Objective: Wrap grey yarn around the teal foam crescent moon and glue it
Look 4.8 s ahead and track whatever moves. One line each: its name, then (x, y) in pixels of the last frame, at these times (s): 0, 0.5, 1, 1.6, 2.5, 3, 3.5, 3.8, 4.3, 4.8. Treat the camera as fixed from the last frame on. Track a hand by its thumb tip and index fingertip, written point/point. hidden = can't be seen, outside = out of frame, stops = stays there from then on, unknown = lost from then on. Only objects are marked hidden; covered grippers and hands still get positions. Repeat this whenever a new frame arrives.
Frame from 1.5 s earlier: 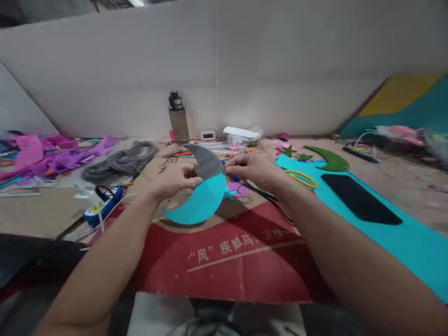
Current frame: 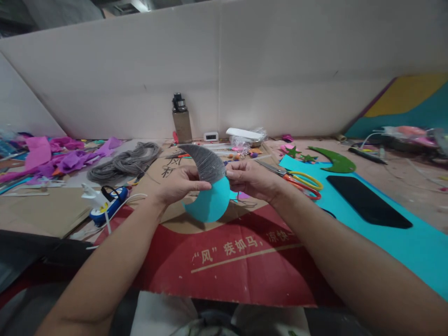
left hand: (212, 187)/(215, 181) (210, 180)/(207, 181) (211, 177)/(204, 180) (212, 176)/(206, 182) (211, 178)/(206, 182) (209, 173)/(208, 180) (212, 182)/(215, 181) (212, 185)/(208, 186) (214, 177)/(212, 170) (212, 177)/(211, 169)
right hand: (227, 173)/(233, 179) (226, 166)/(228, 175) (222, 169)/(231, 175) (221, 171)/(231, 177) (226, 167)/(234, 173) (224, 167)/(235, 173) (223, 172)/(233, 178) (222, 172)/(231, 177) (226, 157)/(222, 170) (221, 171)/(222, 173)

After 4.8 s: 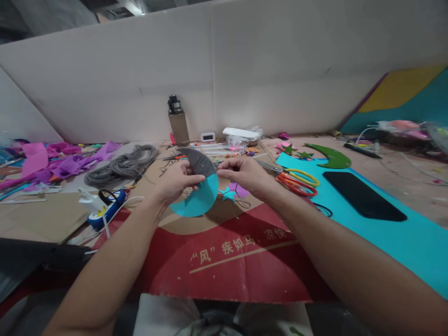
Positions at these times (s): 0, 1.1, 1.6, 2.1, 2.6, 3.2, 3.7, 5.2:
teal foam crescent partly wrapped in grey yarn: (206, 182) (222, 153) (191, 136) (191, 135) (190, 138) (188, 137) (191, 137) (193, 137)
loose grey yarn strand: (239, 198) (206, 194) (196, 190) (198, 195) stops
blue hot glue gun: hidden hidden (227, 168) (226, 167) (242, 150) (226, 146) (220, 154) (221, 155)
left hand: (208, 178)/(207, 170) (211, 166)/(210, 161) (186, 156)/(183, 158) (182, 155)/(179, 155) (182, 158)/(180, 155) (181, 157)/(179, 157) (184, 157)/(180, 157) (185, 157)/(183, 156)
right hand: (216, 172)/(217, 174) (214, 174)/(216, 177) (200, 197)/(196, 199) (230, 177)/(234, 173) (240, 156)/(244, 159) (223, 162)/(225, 155) (220, 168)/(216, 152) (222, 169)/(219, 154)

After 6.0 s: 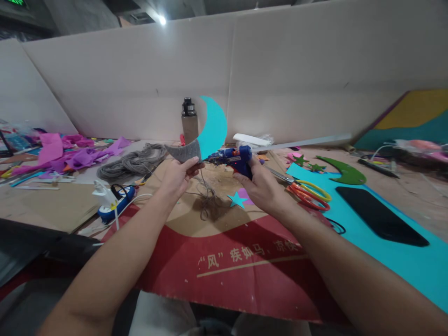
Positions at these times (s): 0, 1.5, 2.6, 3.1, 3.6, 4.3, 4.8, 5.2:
teal foam crescent partly wrapped in grey yarn: (210, 139) (217, 145) (222, 153) (223, 155) (212, 142) (210, 141) (206, 140) (213, 140)
blue hot glue gun: (237, 159) (242, 153) (247, 149) (249, 148) (243, 152) (237, 159) (238, 157) (238, 168)
left hand: (200, 159)/(197, 156) (206, 162)/(202, 161) (210, 166)/(206, 160) (210, 167)/(207, 161) (202, 161)/(197, 159) (201, 159)/(195, 157) (198, 158)/(192, 158) (202, 160)/(197, 159)
right hand: (236, 173)/(233, 157) (241, 167)/(238, 148) (246, 163)/(243, 150) (247, 162)/(245, 150) (241, 166)/(238, 148) (236, 172)/(233, 156) (237, 171)/(236, 159) (242, 171)/(244, 169)

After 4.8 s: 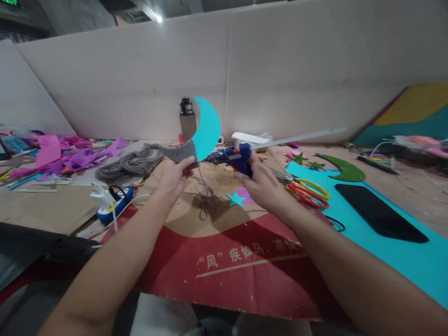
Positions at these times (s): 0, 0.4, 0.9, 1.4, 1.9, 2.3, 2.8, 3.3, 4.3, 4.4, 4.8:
teal foam crescent partly wrapped in grey yarn: (204, 140) (210, 139) (203, 136) (163, 119) (220, 168) (218, 183) (205, 171) (209, 187) (218, 193) stops
loose grey yarn strand: (206, 198) (209, 198) (206, 188) (207, 184) (224, 185) (248, 168) (214, 190) (227, 163) (225, 187) stops
blue hot glue gun: (236, 157) (236, 168) (233, 171) stops
left hand: (196, 158)/(190, 158) (200, 160)/(195, 159) (196, 156)/(193, 156) (161, 143)/(157, 144) (201, 174)/(193, 176) (197, 183)/(194, 182) (185, 164)/(184, 163) (194, 175)/(199, 170) (207, 179)/(210, 177) (209, 180)/(211, 178) (211, 180)/(211, 179)
right hand: (236, 171)/(234, 158) (240, 171)/(243, 168) (206, 198)/(203, 200) (254, 177)/(247, 181) (274, 142)/(273, 145) (277, 144)/(276, 148) (275, 149)/(275, 154) (253, 162)/(247, 159) (231, 188)/(228, 192) (232, 184)/(229, 189) (237, 188)/(228, 194)

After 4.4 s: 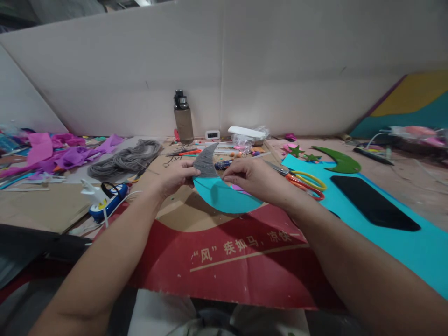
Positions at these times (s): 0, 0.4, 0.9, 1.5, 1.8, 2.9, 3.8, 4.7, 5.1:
teal foam crescent partly wrapped in grey yarn: (212, 187) (213, 187) (212, 178) (219, 179) (218, 178) (217, 177) (220, 179) (219, 177) (218, 175)
loose grey yarn strand: (218, 180) (220, 183) (215, 184) (222, 173) (223, 171) (223, 171) (229, 170) stops
left hand: (202, 174)/(204, 173) (205, 175)/(205, 174) (205, 170)/(204, 171) (209, 171)/(209, 172) (208, 170)/(210, 168) (208, 170)/(210, 168) (209, 167)/(211, 166) (207, 167)/(207, 164) (204, 165)/(206, 161)
right hand: (226, 178)/(223, 184) (231, 182)/(222, 188) (224, 176)/(225, 185) (230, 169)/(227, 171) (231, 167)/(228, 170) (228, 170)/(228, 175) (234, 169)/(231, 171) (231, 170)/(232, 169) (231, 168)/(229, 165)

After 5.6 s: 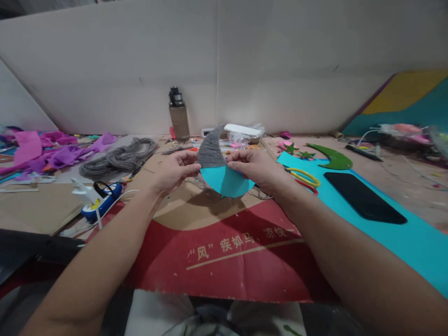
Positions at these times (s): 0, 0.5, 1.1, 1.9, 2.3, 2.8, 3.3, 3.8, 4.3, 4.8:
teal foam crescent partly wrapped in grey yarn: (216, 173) (216, 174) (214, 174) (215, 174) (216, 167) (212, 173) (209, 178) (211, 176) (208, 180) (208, 181)
loose grey yarn strand: (224, 165) (204, 173) (200, 177) (195, 177) (195, 181) (195, 178) (192, 172) (206, 173) (219, 173) (219, 173)
left hand: (203, 167)/(204, 159) (204, 168)/(204, 158) (203, 170)/(203, 159) (199, 161)/(200, 163) (193, 152)/(190, 161) (202, 159)/(204, 161) (199, 166)/(202, 164) unknown
right hand: (228, 164)/(230, 166) (228, 166)/(228, 167) (226, 165)/(228, 169) (225, 165)/(236, 171) (228, 159)/(234, 162) (223, 164)/(228, 170) (218, 168)/(226, 174) (221, 168)/(226, 172) (218, 172)/(220, 178) (216, 173)/(222, 178)

